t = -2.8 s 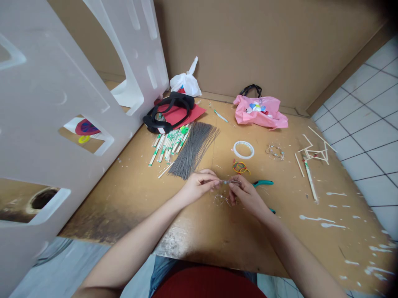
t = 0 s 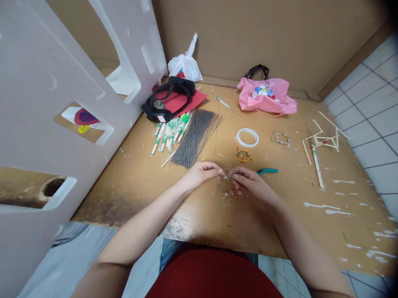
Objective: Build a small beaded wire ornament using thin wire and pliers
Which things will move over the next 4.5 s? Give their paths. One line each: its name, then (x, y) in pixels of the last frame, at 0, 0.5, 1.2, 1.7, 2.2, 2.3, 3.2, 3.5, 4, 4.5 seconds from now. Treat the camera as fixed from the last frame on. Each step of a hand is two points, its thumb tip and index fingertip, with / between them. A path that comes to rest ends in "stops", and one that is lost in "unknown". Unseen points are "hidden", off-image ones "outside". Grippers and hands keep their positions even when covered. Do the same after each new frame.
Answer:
beaded thin wire ornament: (225, 185) (223, 185) (217, 181) (216, 181) (218, 182) (218, 183) (215, 185) (216, 185) (215, 193) (214, 195)
teal-handled needle-nose pliers: (259, 173) (259, 173) (259, 173) (259, 173) (259, 173) (259, 173) (267, 176) (255, 179) (252, 181) (251, 186)
left hand: (224, 171)/(224, 174) (222, 169)/(222, 172) (217, 164)/(216, 167) (213, 161)/(214, 165) (215, 165)/(218, 166) (216, 165)/(217, 166) (214, 168)/(216, 172) (218, 171)/(219, 174) (220, 173)/(222, 174) (219, 173)/(222, 176)
right hand: (233, 175)/(230, 176) (233, 176)/(229, 176) (229, 173)/(227, 173) (228, 174)/(227, 178) (232, 176)/(228, 178) (236, 177)/(231, 175) (274, 185)/(269, 173) (267, 186)/(258, 170) (263, 184)/(255, 172) (267, 190)/(255, 177)

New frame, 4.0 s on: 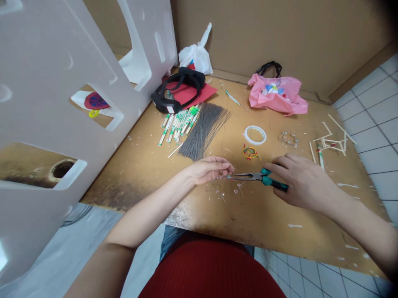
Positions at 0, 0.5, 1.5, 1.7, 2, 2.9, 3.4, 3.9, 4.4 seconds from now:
beaded thin wire ornament: (224, 185) (223, 187) (222, 189) (222, 189) (222, 189) (227, 183) (233, 177) stops
teal-handled needle-nose pliers: (261, 177) (260, 182) (261, 184) (261, 185) (262, 187) (265, 186) (271, 183) (268, 181) (266, 179)
right hand: (271, 181)/(264, 169) (275, 187)/(263, 174) (277, 191)/(265, 176) (278, 192)/(265, 178) (280, 194)/(265, 182) (283, 194)/(268, 185) (288, 192)/(273, 184) (282, 191)/(272, 180) (278, 189)/(271, 175)

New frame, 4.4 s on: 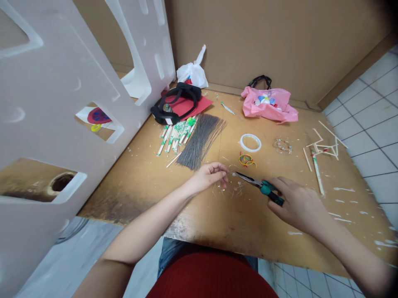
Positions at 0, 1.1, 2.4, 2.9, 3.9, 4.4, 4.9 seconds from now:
teal-handled needle-nose pliers: (261, 185) (254, 183) (252, 185) (253, 183) (252, 185) (251, 185) (257, 185)
left hand: (229, 174)/(228, 173) (227, 172)/(225, 175) (228, 175)/(226, 174) (226, 175)/(225, 174) (225, 175)/(225, 177) (224, 175)/(225, 177) (227, 179)/(227, 181)
right hand: (273, 196)/(266, 182) (261, 193)/(259, 181) (257, 192)/(258, 178) (257, 192)/(258, 178) (258, 193)/(258, 178) (258, 192)/(258, 178) (267, 191)/(265, 177)

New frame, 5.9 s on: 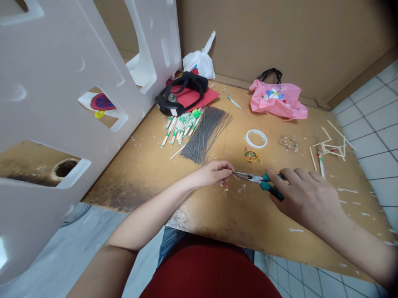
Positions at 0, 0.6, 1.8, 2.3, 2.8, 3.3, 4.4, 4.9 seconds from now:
beaded thin wire ornament: (232, 184) (231, 186) (236, 182) (239, 182) (242, 174) (239, 172) (235, 184) (233, 190)
teal-handled needle-nose pliers: (261, 180) (260, 179) (267, 174) stops
left hand: (234, 172)/(233, 175) (234, 172)/(234, 174) (239, 173)/(234, 173) (242, 171)/(233, 170) (238, 168)/(235, 167) (234, 165)/(233, 160) (236, 174)/(233, 176) (234, 181)/(234, 180)
right hand: (272, 186)/(269, 173) (270, 185)/(267, 171) (247, 182)/(243, 168) (249, 171)/(248, 176) (260, 167)/(254, 166) (254, 171)/(248, 163) (245, 173)/(246, 173) (240, 175)/(236, 178)

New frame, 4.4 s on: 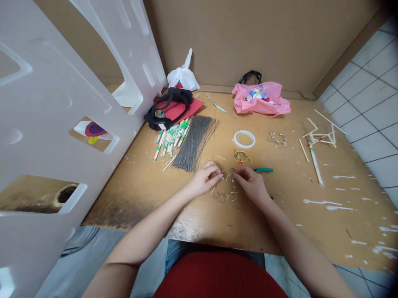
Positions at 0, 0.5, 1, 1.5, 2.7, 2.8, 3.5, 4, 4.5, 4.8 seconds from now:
beaded thin wire ornament: (225, 186) (224, 192) (223, 183) (225, 180) (228, 165) (229, 166) (224, 166) (225, 166) (225, 165) (226, 169)
left hand: (223, 177)/(221, 179) (224, 183)/(224, 182) (219, 172)/(216, 174) (220, 169)/(215, 170) (221, 169)/(223, 165) (227, 178)/(226, 172) (228, 178)/(225, 175) (230, 177)/(227, 174) (229, 178)/(227, 175) (232, 183)/(231, 175)
right hand: (233, 174)/(235, 174) (229, 177)/(226, 180) (237, 175)/(232, 174) (235, 175)/(234, 166) (237, 174)/(232, 170) (238, 173)/(233, 170) (240, 174)/(233, 170) (239, 173)/(233, 173) (239, 174)/(236, 173) (237, 176)/(231, 171)

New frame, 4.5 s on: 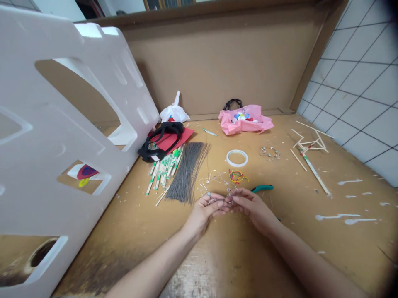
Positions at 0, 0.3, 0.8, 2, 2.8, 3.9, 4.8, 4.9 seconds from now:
beaded thin wire ornament: (218, 189) (220, 192) (224, 204) (223, 195) (231, 207) (236, 204) (226, 201) (227, 201)
left hand: (224, 203)/(223, 200) (228, 208)/(227, 198) (215, 194)/(219, 196) (211, 191)/(217, 190) (229, 226)/(225, 186) (225, 215)/(225, 187) (223, 214)/(216, 180) (224, 214)/(215, 179)
right hand: (233, 196)/(231, 196) (231, 199)/(226, 194) (234, 192)/(228, 200) (237, 188)/(231, 190) (234, 194)/(229, 199) (239, 193)/(234, 187) (234, 196)/(228, 185) (236, 193)/(231, 182)

